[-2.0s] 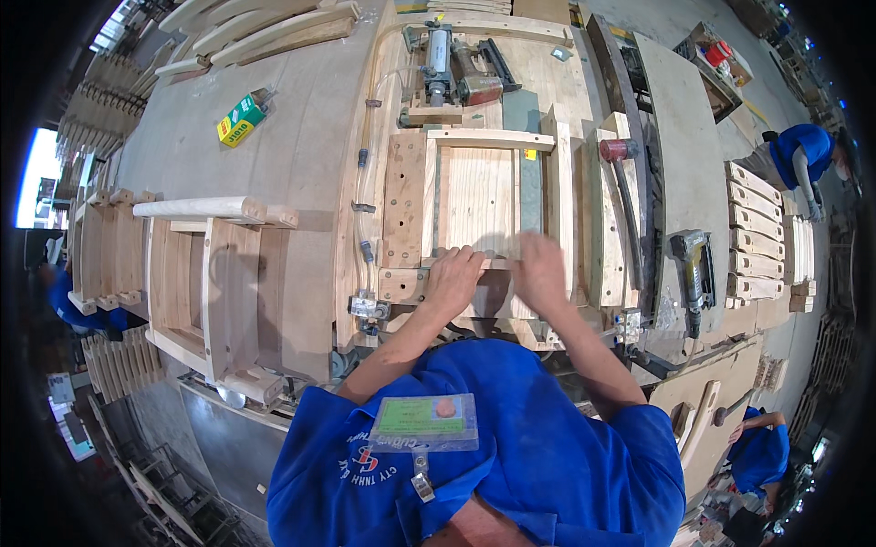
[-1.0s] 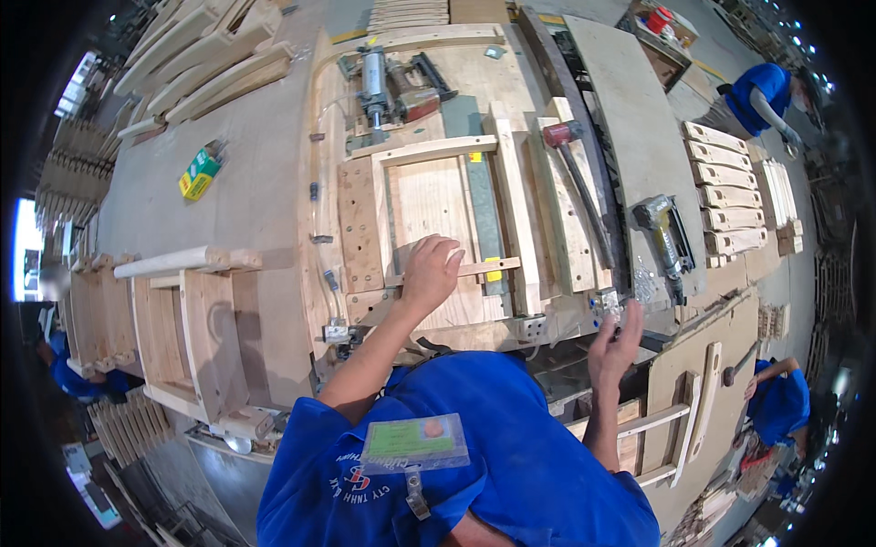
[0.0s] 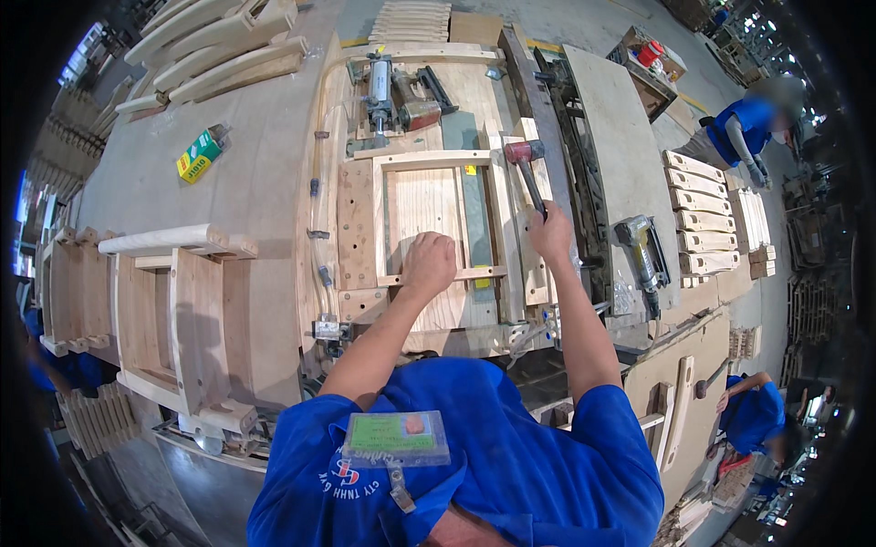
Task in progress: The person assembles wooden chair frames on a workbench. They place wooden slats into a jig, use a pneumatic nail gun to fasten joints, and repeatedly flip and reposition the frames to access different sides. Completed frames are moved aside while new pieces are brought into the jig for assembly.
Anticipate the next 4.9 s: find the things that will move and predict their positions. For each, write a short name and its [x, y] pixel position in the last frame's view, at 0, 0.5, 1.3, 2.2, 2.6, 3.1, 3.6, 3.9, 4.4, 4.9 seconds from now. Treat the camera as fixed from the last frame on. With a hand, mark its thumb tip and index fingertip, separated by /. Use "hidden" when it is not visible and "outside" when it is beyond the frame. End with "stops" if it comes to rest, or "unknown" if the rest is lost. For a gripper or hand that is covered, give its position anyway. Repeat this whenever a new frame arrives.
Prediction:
red-headed mallet: [530, 175] [725, 296] [575, 187] [387, 173] [393, 150] [432, 271] [539, 167] stops
pneumatic nail gun: [642, 257] [642, 257] [642, 257] [642, 257] [642, 257] [642, 257] [642, 257] [642, 257] [637, 242] [547, 291]
left hand: [449, 244]/[447, 245] [448, 249]/[446, 248] [450, 254]/[445, 251] [455, 254]/[450, 255] [453, 261]/[449, 256] [441, 344]/[440, 341] [441, 305]/[439, 299] [446, 309]/[443, 303] [463, 299]/[461, 293] [517, 309]/[513, 319]
right hand: [533, 212]/[539, 204] [655, 330]/[635, 303] [567, 250]/[554, 270] [415, 183]/[430, 190] [419, 186]/[436, 196] [465, 303]/[475, 307] [541, 199]/[549, 194] [563, 221]/[572, 202] [636, 254]/[650, 232] [541, 295]/[543, 289]

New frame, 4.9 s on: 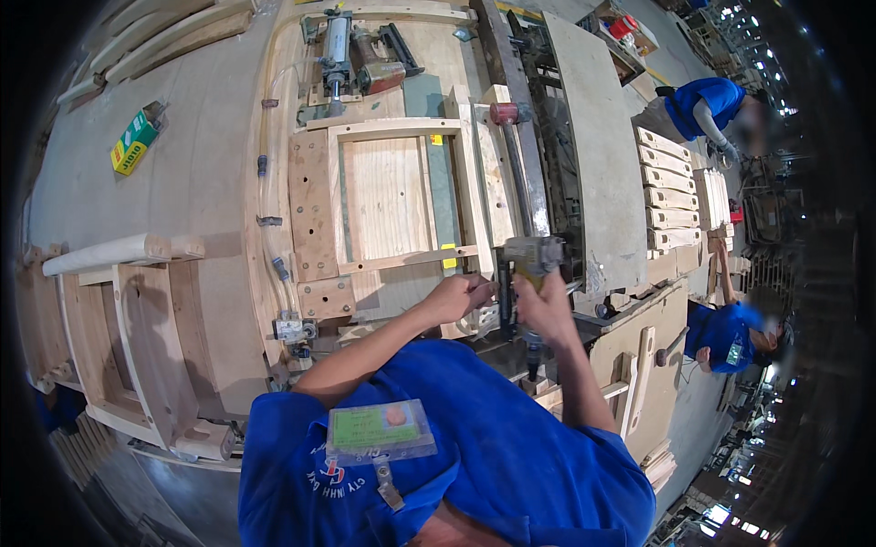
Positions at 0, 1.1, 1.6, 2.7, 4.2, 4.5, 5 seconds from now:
pneumatic nail gun: [528, 276] [505, 220] [486, 133] [441, 122] [364, 247] [363, 251] [496, 227]
left hand: [490, 289]/[485, 298] [495, 242]/[481, 247] [477, 168]/[471, 172] [451, 150]/[446, 150] [412, 247]/[423, 243] [412, 249]/[423, 244] [349, 283]/[347, 270]
right hand: [519, 278]/[520, 270] [496, 217]/[501, 209] [476, 133]/[484, 123] [437, 130]/[439, 119] [386, 260]/[364, 242] [383, 263]/[364, 244] [500, 249]/[494, 220]

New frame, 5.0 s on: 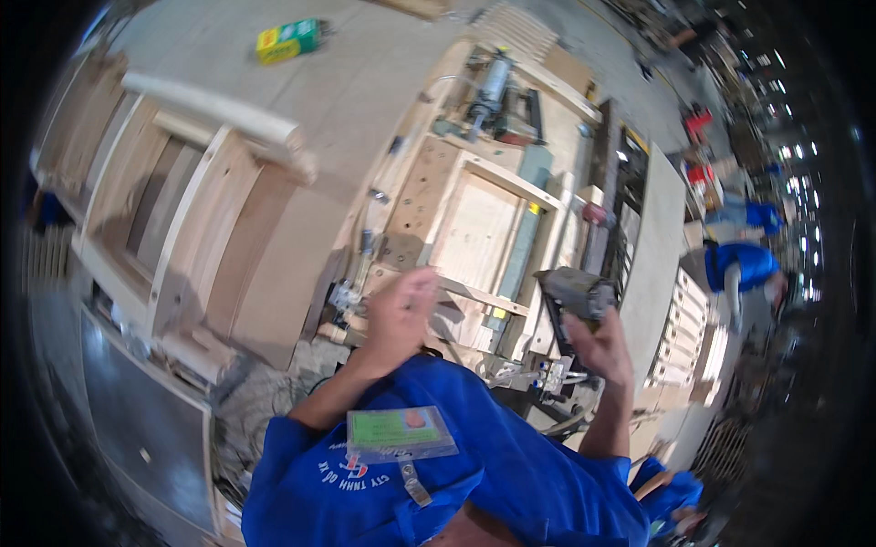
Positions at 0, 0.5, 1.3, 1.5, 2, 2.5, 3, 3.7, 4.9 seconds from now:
wooden chair frame: [493, 235] [493, 235] [487, 236] [486, 235] [483, 235] [572, 155] [292, 67] [67, 249] [125, 232]
pneumatic nail gun: [575, 301] [639, 340] [633, 350] stops
left hand: [433, 286]/[434, 273] [408, 291]/[404, 293] [470, 302]/[469, 289] [472, 303]/[471, 288] [478, 305]/[480, 287] [539, 287]/[544, 276] [309, 291]/[300, 268] [47, 294]/[34, 291] [86, 258]/[85, 245]
right hand: [565, 319]/[567, 295] [634, 342]/[654, 328] [540, 387]/[538, 378] [550, 357]/[552, 346] [518, 275]/[537, 263] [631, 247]/[646, 210] [489, 136]/[490, 31] [120, 361]/[74, 330] [196, 275]/[169, 247]

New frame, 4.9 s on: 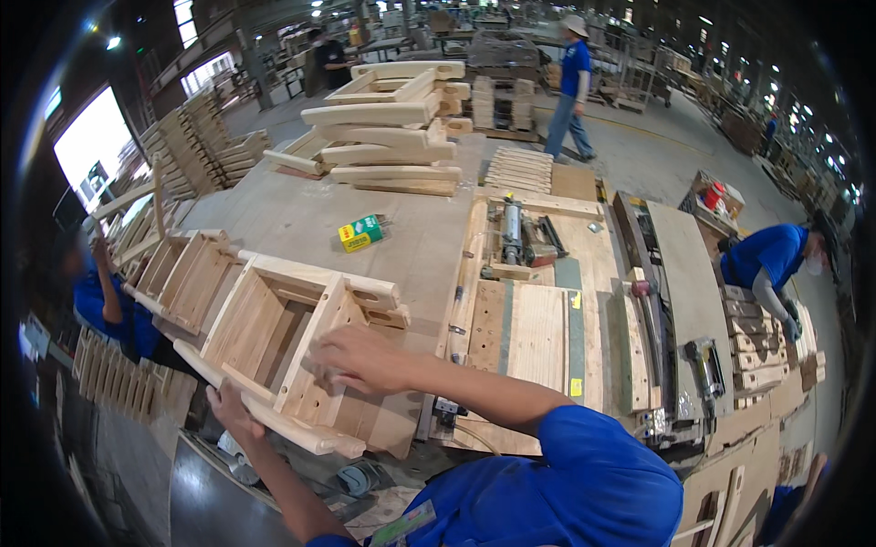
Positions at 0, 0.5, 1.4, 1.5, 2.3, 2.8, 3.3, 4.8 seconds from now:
wooden chair frame: [281, 349] [284, 331] stops
wooden chair frame: hidden outside outside outside [667, 372] [576, 321] [563, 323] [562, 323]
left hand: [228, 370]/[224, 363] [345, 327]/[338, 310] [602, 453]/[604, 442] [603, 451]/[604, 440] [618, 427]/[627, 402] [568, 383]/[568, 371] [549, 390]/[548, 380] [570, 359]/[567, 355]
right hand: [343, 374]/[324, 354] [553, 452]/[555, 435] outside outside [714, 394]/[719, 391] [615, 325]/[631, 325] [592, 347]/[607, 336] [651, 361]/[667, 339]

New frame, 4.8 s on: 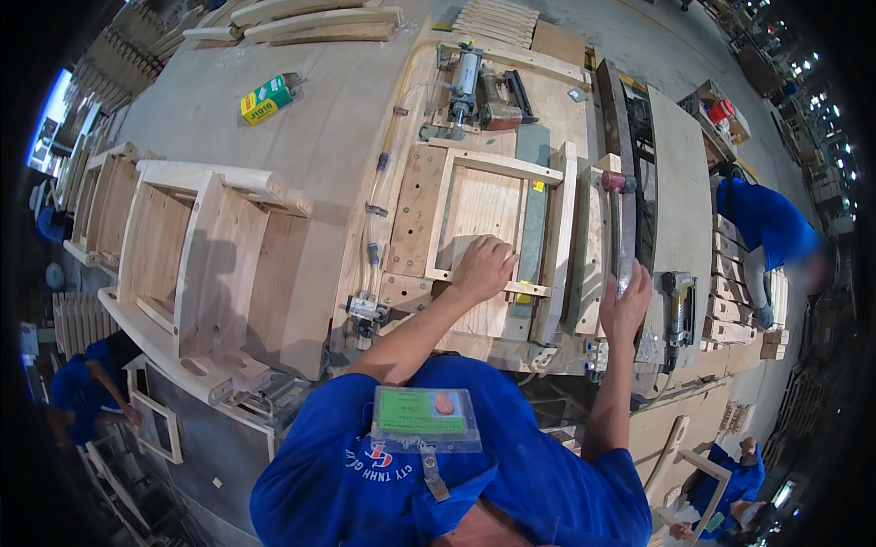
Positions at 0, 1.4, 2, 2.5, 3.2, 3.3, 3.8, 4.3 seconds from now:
red-headed mallet: [617, 212] [710, 242] [615, 110] [495, 109] [621, 210] [616, 213] [613, 194] [613, 194]
pneumatic nail gun: [677, 310] [677, 310] [677, 310] [677, 310] [677, 310] [677, 310] [679, 299] [670, 327]
left hand: [515, 257]/[511, 251] [511, 258]/[504, 253] [513, 260]/[505, 258] [511, 262]/[503, 259] [530, 283]/[517, 283] [538, 287]/[521, 288] [533, 281]/[516, 283] [545, 339]/[538, 336]
right hand: [614, 280]/[638, 260] [657, 301]/[643, 297] [598, 175]/[586, 195] [499, 172]/[505, 183] [610, 248]/[618, 249] [605, 252]/[615, 247] [669, 307]/[688, 289] [670, 319]/[667, 322]

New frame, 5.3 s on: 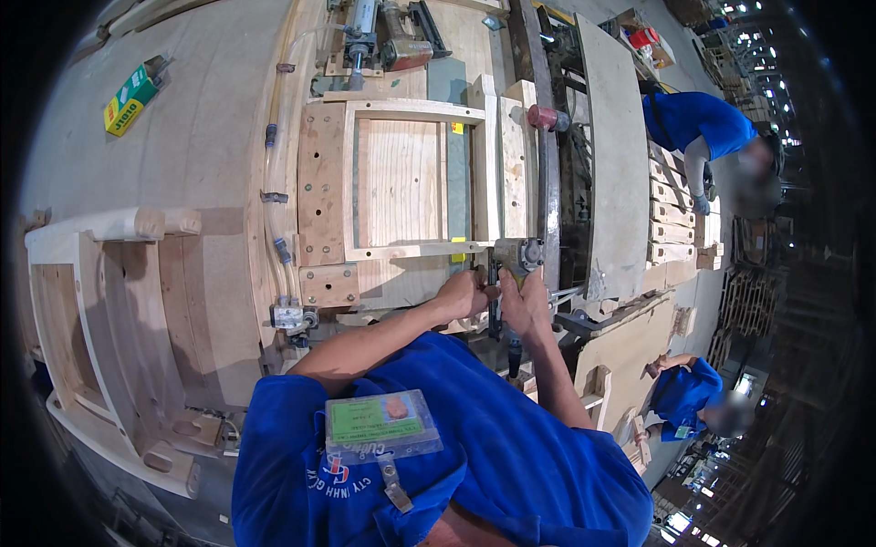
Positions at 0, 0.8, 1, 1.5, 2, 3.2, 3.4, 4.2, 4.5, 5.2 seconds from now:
pneumatic nail gun: [513, 276] [521, 130] [512, 124] [504, 121] [371, 94] [384, 217] [369, 243] [477, 224] [622, 238] [633, 255]
left hand: [498, 291]/[483, 298] [497, 169]/[489, 167] [494, 166]/[487, 169] [496, 163]/[488, 166] [413, 124]/[416, 121] [436, 225]/[447, 224] [428, 239]/[437, 238] [410, 277]/[406, 263] [328, 291]/[328, 283] [436, 254]/[423, 233]
right hand: [503, 272]/[512, 256] [509, 124]/[514, 123] [501, 119]/[508, 121] [495, 120]/[503, 116] [386, 110]/[386, 89] [406, 226]/[397, 202] [393, 252]/[382, 230] [485, 244]/[477, 214] [611, 244]/[625, 219] [549, 301]/[544, 290]

